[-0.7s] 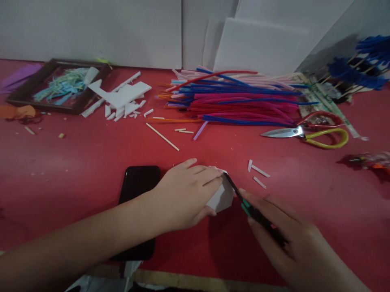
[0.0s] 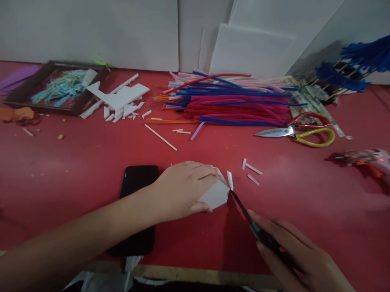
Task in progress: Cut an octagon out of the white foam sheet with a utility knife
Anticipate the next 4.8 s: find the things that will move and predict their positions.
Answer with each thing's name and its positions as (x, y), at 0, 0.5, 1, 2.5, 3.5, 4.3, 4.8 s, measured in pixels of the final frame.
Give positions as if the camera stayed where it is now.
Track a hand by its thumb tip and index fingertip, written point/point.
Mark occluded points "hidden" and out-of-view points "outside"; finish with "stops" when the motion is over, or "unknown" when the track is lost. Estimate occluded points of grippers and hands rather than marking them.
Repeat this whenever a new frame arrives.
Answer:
green and black utility knife: (268, 242) (268, 225) (271, 210) (250, 214) stops
long white foam offcut: (230, 180) (230, 183) (236, 173) (243, 166) stops
left hand: (208, 212)/(217, 179) (203, 213)/(218, 179) (205, 214)/(215, 174) (208, 215)/(216, 189) stops
right hand: (263, 241)/(246, 214) (253, 207)/(246, 196) (257, 191)/(252, 183) (247, 213)/(226, 187) (247, 213)/(228, 187) stops

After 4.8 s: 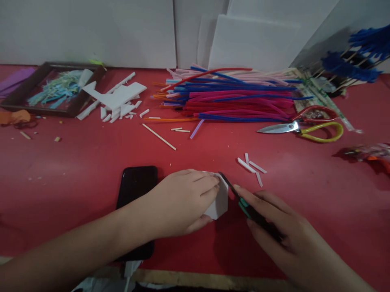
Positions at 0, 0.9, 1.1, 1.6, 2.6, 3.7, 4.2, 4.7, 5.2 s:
green and black utility knife: (255, 216) (256, 215) (255, 214) (255, 216) (250, 214) (270, 224) (257, 216) (272, 215) (258, 225)
left hand: (210, 218)/(216, 190) (213, 217)/(220, 192) (212, 215)/(220, 193) (213, 215)/(220, 193) (211, 216)/(219, 191) (208, 222)/(211, 185) (203, 212)/(215, 187) (206, 219)/(207, 185) (204, 208)/(214, 190)
right hand: (252, 215)/(231, 186) (254, 215)/(226, 187) (255, 212)/(226, 184) (252, 210)/(227, 186) (251, 210)/(225, 187) (262, 220)/(246, 185) (252, 212)/(228, 185) (264, 208)/(247, 182) (256, 222)/(235, 193)

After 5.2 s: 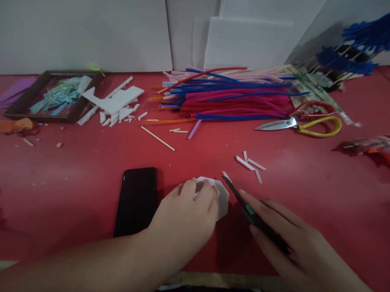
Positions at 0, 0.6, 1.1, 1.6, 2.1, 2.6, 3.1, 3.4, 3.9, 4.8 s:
green and black utility knife: (258, 222) (256, 218) (256, 218) (256, 218) (256, 219) (256, 219) (257, 222) (256, 224) (253, 220) (276, 222)
left hand: (205, 207)/(214, 189) (222, 221)/(221, 188) (221, 220)/(219, 190) (222, 219)/(221, 190) (223, 213)/(221, 190) (218, 215)/(221, 189) (209, 206)/(220, 189) (211, 207)/(219, 191) (212, 209)/(219, 189) (216, 230)/(223, 191)
right hand: (256, 219)/(235, 191) (254, 215)/(227, 187) (255, 214)/(228, 188) (256, 215)/(229, 192) (257, 215)/(228, 188) (259, 216)/(228, 192) (257, 221)/(225, 192) (261, 222)/(227, 196) (256, 218)/(222, 188) (263, 205)/(251, 186)

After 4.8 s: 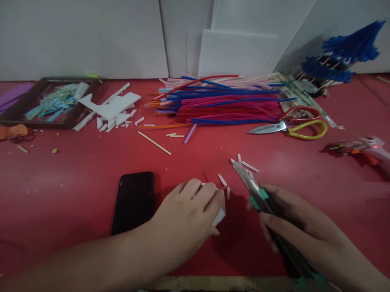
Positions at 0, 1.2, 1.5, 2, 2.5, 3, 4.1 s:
white foam octagon: (208, 205) (228, 173) (225, 166) (218, 178) (206, 191) (206, 193) (209, 199)
green and black utility knife: (271, 223) (265, 179) (268, 179) (270, 181) (272, 182) (263, 191) (252, 221)
short white foam offcut: (222, 180) hidden hidden hidden (234, 156) stops
left hand: (214, 233)/(219, 193) (224, 195)/(206, 145) (211, 166)/(204, 159) (209, 163)/(211, 157) (208, 169)/(210, 169) (196, 167)/(207, 155) (211, 208)/(217, 190)
right hand: (258, 206)/(246, 189) (244, 174)/(255, 164) (248, 172)/(252, 164) unknown

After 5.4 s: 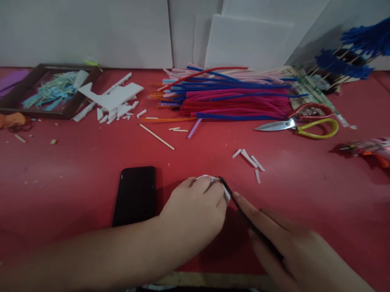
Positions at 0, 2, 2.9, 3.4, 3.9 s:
white foam octagon: (212, 196) (202, 193) (205, 193) (208, 192) (208, 192)
green and black utility knife: (251, 224) (268, 245) (268, 231) (263, 226) (258, 225)
short white foam offcut: hidden (231, 188) (252, 179) stops
left hand: (216, 204)/(221, 194) (208, 213)/(205, 177) (200, 220)/(202, 177) (207, 225)/(208, 187) (204, 222)/(210, 177)
right hand: (256, 226)/(228, 196) (273, 244)/(244, 209) (265, 230)/(241, 197) (258, 226)/(237, 193) (256, 223)/(236, 195)

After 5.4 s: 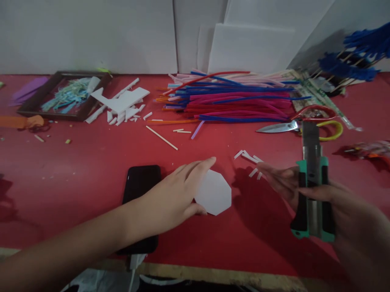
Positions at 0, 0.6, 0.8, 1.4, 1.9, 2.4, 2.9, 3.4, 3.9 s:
green and black utility knife: hidden (271, 205) (263, 220) (254, 220) stops
left hand: (204, 210)/(217, 163) (205, 212)/(219, 194) (208, 220)/(218, 196) (219, 223)/(227, 191) (220, 221)/(226, 192) (221, 221)/(225, 194) (220, 220)/(225, 194) (221, 219)/(224, 196) (221, 219)/(225, 197)

